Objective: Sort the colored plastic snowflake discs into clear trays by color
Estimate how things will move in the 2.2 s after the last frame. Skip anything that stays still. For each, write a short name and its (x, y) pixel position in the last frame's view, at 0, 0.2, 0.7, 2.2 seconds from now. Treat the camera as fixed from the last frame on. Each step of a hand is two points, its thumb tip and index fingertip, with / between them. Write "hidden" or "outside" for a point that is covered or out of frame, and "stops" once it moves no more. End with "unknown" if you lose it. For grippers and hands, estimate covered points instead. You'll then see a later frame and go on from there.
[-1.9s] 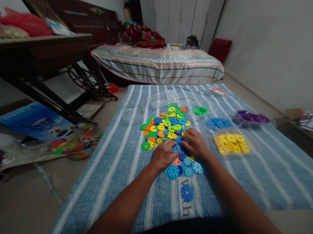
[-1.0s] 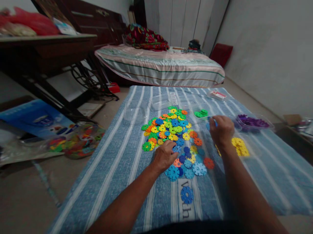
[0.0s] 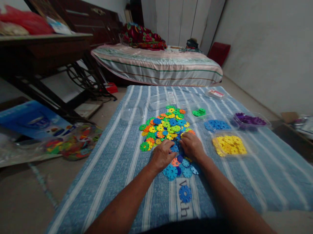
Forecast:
right hand: (180, 141)/(179, 143) (183, 139)/(181, 142) (186, 138)/(183, 140) (178, 150)/(176, 149)

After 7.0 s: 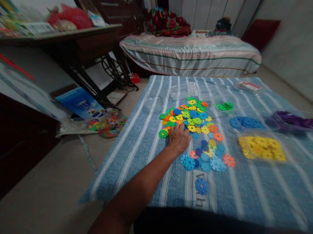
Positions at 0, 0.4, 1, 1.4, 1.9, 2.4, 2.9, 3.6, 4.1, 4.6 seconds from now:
left hand: (191, 136)/(187, 134) (190, 136)/(188, 136) (191, 141)/(190, 140) (190, 141)/(193, 137) (189, 140)/(191, 135) (190, 139)/(190, 138) (190, 135)/(188, 139) (191, 134)/(191, 135) (179, 128)/(177, 123) (180, 130)/(179, 125)

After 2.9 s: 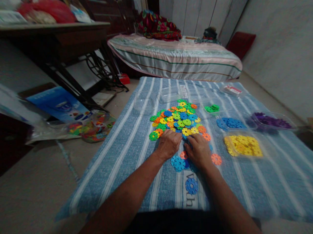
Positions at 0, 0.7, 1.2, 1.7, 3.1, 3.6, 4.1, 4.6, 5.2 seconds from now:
left hand: (180, 137)/(179, 141) (181, 136)/(181, 137) (170, 131)/(168, 126) (171, 133)/(169, 127) (180, 140)/(182, 137) (180, 142)/(181, 144) (183, 146)/(185, 147) (182, 145)/(184, 147) (181, 145)/(187, 136)
right hand: (186, 143)/(185, 139) (196, 136)/(194, 139) (204, 130)/(201, 129) (195, 136)/(194, 137) (195, 137)/(194, 141) (196, 136)/(194, 140) (186, 142)/(182, 137) (185, 145)/(182, 140) (188, 147)/(186, 141)

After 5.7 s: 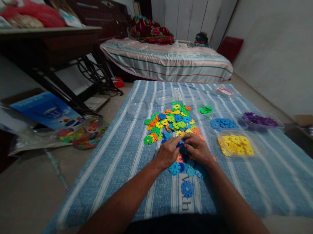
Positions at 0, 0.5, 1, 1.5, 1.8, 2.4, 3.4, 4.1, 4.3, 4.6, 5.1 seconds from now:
blue snowflake disc: (182, 143) (222, 125) hidden hidden hidden hidden hidden hidden hidden hidden hidden
left hand: (177, 148)/(182, 138) (177, 146)/(181, 141) (176, 145)/(180, 142) (173, 141)/(177, 138) (174, 138)/(176, 133) (177, 137)/(178, 131) (181, 145)/(180, 148) (177, 140)/(178, 135) (178, 140)/(178, 135) stops
right hand: (185, 144)/(184, 147) (216, 122)/(217, 118) (183, 140)/(183, 136) (177, 148)/(176, 149) (178, 148)/(177, 152) (187, 140)/(186, 145) (180, 134)/(177, 133) (179, 136)/(177, 129) (180, 136)/(179, 132) (184, 136)/(184, 141) (181, 135)/(182, 134)

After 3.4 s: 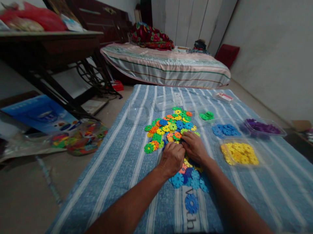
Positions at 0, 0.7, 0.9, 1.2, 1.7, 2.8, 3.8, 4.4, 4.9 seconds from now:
left hand: (184, 153)/(183, 156) (180, 147)/(181, 142) (180, 148)/(181, 142) (181, 147)/(180, 142) (180, 147)/(180, 144) stops
right hand: (183, 141)/(179, 140) (182, 143)/(179, 136) (183, 143)/(181, 139) (186, 143)/(187, 148) (184, 142)/(184, 140) (184, 134)/(187, 135) (195, 131)/(194, 132) (182, 141)/(183, 139) (184, 139)/(186, 143)

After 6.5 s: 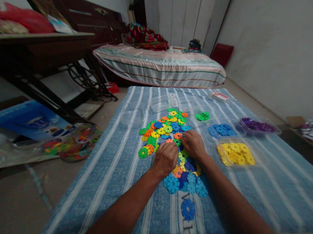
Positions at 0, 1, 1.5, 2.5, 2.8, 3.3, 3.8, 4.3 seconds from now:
blue snowflake disc: hidden (178, 131) (207, 130) hidden hidden hidden hidden hidden
blue snowflake disc: hidden hidden (175, 132) (174, 131) (175, 133) (213, 128) hidden hidden
right hand: (182, 138)/(181, 137) (175, 133)/(178, 132) (203, 127)/(202, 128) (174, 130)/(176, 130) (180, 132)/(179, 137) (211, 125)/(211, 124) (174, 130)/(176, 128) (174, 132)/(176, 131)

